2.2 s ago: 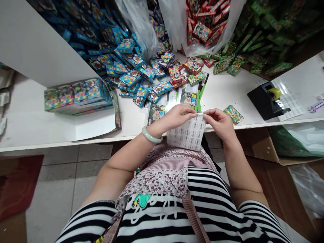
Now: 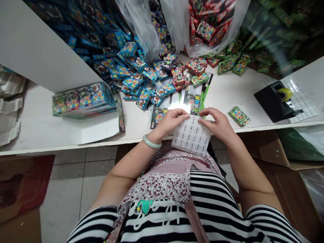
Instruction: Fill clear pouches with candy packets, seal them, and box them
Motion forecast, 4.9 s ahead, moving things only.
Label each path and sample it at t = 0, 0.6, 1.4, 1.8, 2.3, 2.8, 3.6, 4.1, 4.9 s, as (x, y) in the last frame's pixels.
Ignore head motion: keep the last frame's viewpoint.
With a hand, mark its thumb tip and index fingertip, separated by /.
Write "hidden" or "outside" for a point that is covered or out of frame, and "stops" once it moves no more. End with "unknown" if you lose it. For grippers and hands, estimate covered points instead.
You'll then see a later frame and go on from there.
left hand: (189, 116)/(187, 120) (182, 117)/(181, 117) (181, 117)/(180, 119) (182, 118)/(179, 120) (182, 120)/(179, 120) (181, 121)/(178, 122) (181, 120)/(177, 124) stops
right hand: (197, 119)/(197, 117) (193, 119)/(192, 120) (188, 118)/(188, 120) (185, 119)/(184, 118) (182, 120)/(182, 120) (182, 120)/(182, 121) (182, 121)/(181, 124) (181, 121)/(180, 123) (182, 122)/(178, 120)

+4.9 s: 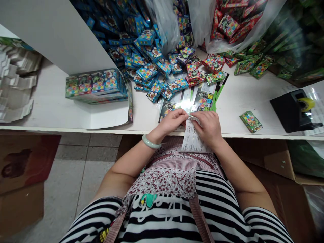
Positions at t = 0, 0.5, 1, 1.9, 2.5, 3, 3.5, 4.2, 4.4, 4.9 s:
white sticker sheet: (196, 137) (198, 137) (199, 129) (248, 118) (271, 111) (246, 114) stops
green candy packet: (251, 122) (251, 122) (251, 122) (254, 121) (246, 116) (247, 118) stops
black and green printed pouch: (206, 99) (206, 99) (206, 99) (206, 99) (206, 99) (207, 107) (208, 108) (184, 126) (185, 126) (190, 116)
left hand: (192, 115)/(186, 120) (193, 114)/(186, 119) (187, 111)/(182, 114) (210, 112)/(208, 104) (218, 106)/(221, 97) (195, 126)/(202, 116) (191, 112)/(192, 107) (181, 116)/(183, 107) (179, 116)/(186, 110) (180, 117)/(187, 104)
right hand: (192, 120)/(188, 117) (193, 120)/(190, 121) (215, 125)/(220, 116) (248, 125)/(253, 115) (237, 125)/(237, 116) (210, 104)/(212, 95) (212, 103)/(217, 105) (208, 101)/(206, 99) (195, 108)/(195, 104) (196, 109)/(191, 111)

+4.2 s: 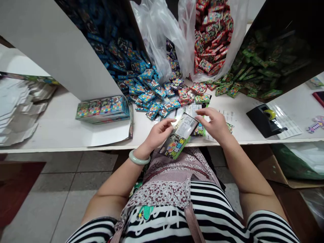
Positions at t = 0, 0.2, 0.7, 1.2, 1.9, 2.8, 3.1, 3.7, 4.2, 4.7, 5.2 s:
black and green printed pouch: (178, 136) (179, 137) (182, 128) (178, 123) (189, 123) (186, 147) (186, 152) (186, 151) (185, 153) (186, 152) (187, 150)
left hand: (175, 128)/(177, 122) (174, 129)/(179, 123) (175, 130)/(180, 119) (173, 115)/(176, 112) (181, 133)/(183, 130) (182, 137)/(181, 122) (180, 126)/(180, 127) (185, 126)/(182, 126) (181, 136)/(182, 133) (183, 135)/(183, 129) (183, 132)/(185, 127)
right hand: (195, 116)/(194, 115) (187, 122)/(186, 119) (186, 122)/(183, 124) (184, 126)/(187, 125) (188, 124)/(193, 123) (197, 130)/(198, 125) (198, 130)/(200, 132) (192, 129)/(196, 128) (196, 128)/(195, 130) (196, 135)/(197, 136) (197, 132)/(197, 131)

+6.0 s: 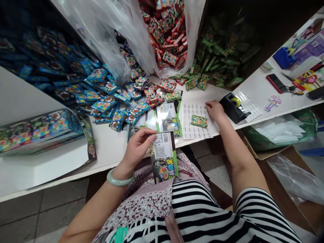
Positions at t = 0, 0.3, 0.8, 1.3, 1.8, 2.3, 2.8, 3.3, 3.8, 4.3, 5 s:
black and green printed pouch: (164, 157) (164, 156) (165, 158) (158, 160) (161, 159) (144, 139) (143, 128) (142, 132) (136, 131) (140, 135) (114, 126)
green candy packet: (173, 97) (173, 97) (173, 97) (173, 97) (173, 97) (172, 96) (174, 97) (172, 116) (169, 113) (162, 129) (156, 142)
left hand: (156, 135)/(156, 134) (156, 134)/(155, 133) (159, 136)/(158, 135) (155, 136)/(155, 138) (159, 138)/(155, 132) (119, 124)/(119, 123) (124, 139)/(116, 131) (151, 140)/(145, 118) (147, 142)/(133, 117) (148, 147)/(138, 121) (132, 138)/(109, 115)
right hand: (208, 106)/(205, 105) (206, 108)/(203, 108) (176, 131)/(179, 130) (154, 135)/(159, 135) (157, 135)/(161, 134) (175, 100)/(176, 95) (176, 98)/(179, 94) (169, 108)/(170, 99) (171, 123)/(167, 101) (164, 137)/(151, 116) (160, 130)/(156, 123)

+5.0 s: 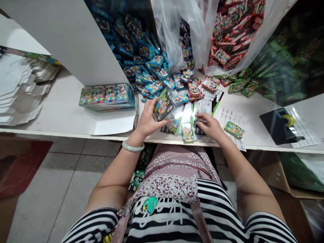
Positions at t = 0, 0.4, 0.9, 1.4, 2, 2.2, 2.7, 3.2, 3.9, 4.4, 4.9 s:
black and green printed pouch: (161, 107) (163, 113) (178, 127) (177, 122) (172, 119) (171, 117) (175, 116) (176, 120) (172, 117) (171, 118) (177, 124)
green candy packet: (188, 133) (191, 128) (200, 127) hidden hidden hidden hidden hidden hidden hidden hidden
red candy packet: (196, 95) (196, 95) (196, 95) (196, 95) (195, 93) (195, 92) (194, 113) (192, 117) hidden hidden hidden
purple candy packet: (188, 76) (188, 76) (188, 76) (188, 76) (188, 76) (188, 76) (188, 76) (188, 76) (186, 75) (197, 99) (199, 122)
left hand: (172, 122)/(160, 97) (172, 127)/(163, 100) (178, 141)/(183, 114) (181, 136)/(180, 110) (178, 133)/(174, 107) (175, 131)/(171, 104) (180, 130)/(175, 104) (180, 132)/(176, 107) (177, 130)/(170, 103) (177, 131)/(172, 104) (179, 139)/(180, 111)
right hand: (195, 123)/(193, 116) (191, 139)/(186, 121) (197, 139)/(192, 123) (191, 125)/(190, 114) unknown

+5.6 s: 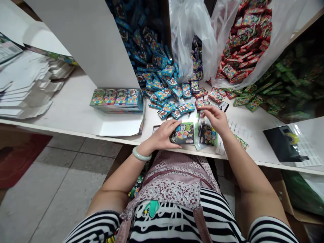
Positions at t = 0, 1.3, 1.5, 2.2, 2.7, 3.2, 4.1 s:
black and green printed pouch: (179, 134) (176, 129) (180, 130) (185, 132) (188, 127) (197, 136) (179, 132)
blue candy packet: (186, 108) (205, 127) (208, 125) (206, 132) (209, 130) (207, 116) (185, 110)
left hand: (182, 148)/(183, 121) (178, 144)/(179, 117) (181, 143)/(183, 117) (186, 146)/(187, 121) (189, 140)/(185, 115) (194, 133)/(190, 119) (170, 128)/(168, 118)
right hand: (199, 113)/(195, 110) (201, 134)/(205, 119) (206, 134)/(209, 121) (201, 144)/(197, 124) (198, 135)/(201, 120) (204, 125)/(203, 113) (185, 133)/(186, 111)

